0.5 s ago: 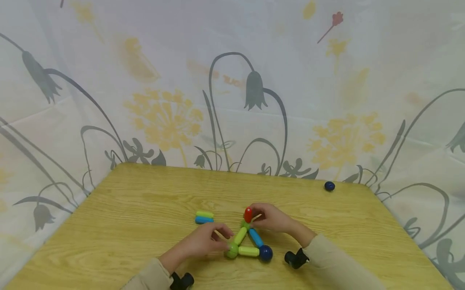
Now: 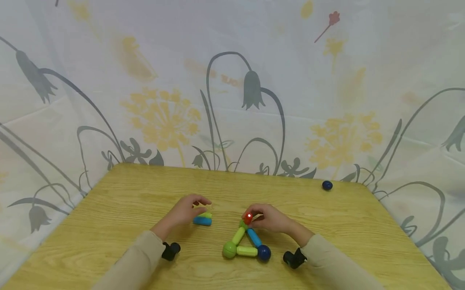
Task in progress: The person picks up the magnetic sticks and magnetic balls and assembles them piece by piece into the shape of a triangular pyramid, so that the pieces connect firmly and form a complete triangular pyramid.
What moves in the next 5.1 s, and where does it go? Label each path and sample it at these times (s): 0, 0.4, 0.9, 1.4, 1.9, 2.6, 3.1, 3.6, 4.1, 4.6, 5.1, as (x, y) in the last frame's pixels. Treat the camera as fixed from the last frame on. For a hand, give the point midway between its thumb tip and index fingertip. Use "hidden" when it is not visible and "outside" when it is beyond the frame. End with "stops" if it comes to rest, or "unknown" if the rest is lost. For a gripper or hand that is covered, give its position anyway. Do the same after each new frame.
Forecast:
lime green magnetic stick: (204, 215) (204, 215) (208, 211) (226, 213) (245, 233) (261, 243) stops
light blue magnetic stick: (203, 221) (203, 221) (203, 221) (203, 221) (203, 221) (203, 221) (203, 221) (203, 221) (202, 221) (207, 220) (233, 231)
left hand: (211, 207) (207, 212) (210, 206) (231, 210) (248, 229) (264, 242) (251, 236) (220, 220) (208, 219) (210, 218) (236, 229)

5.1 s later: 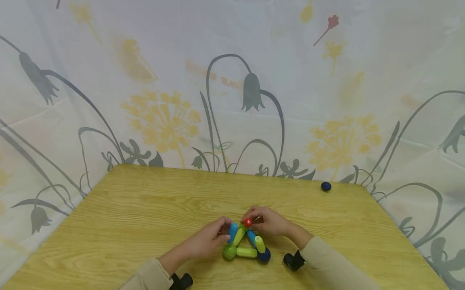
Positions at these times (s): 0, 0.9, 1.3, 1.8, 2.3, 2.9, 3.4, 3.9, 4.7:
dark blue magnetic ball: (325, 187) (325, 187) (325, 187) (325, 187) (325, 187) (325, 186) (317, 203) (287, 216) (245, 223)
right hand: (247, 224) (246, 224) (257, 221) (293, 204) (313, 191) (324, 186) (315, 203) (286, 215) (245, 222)

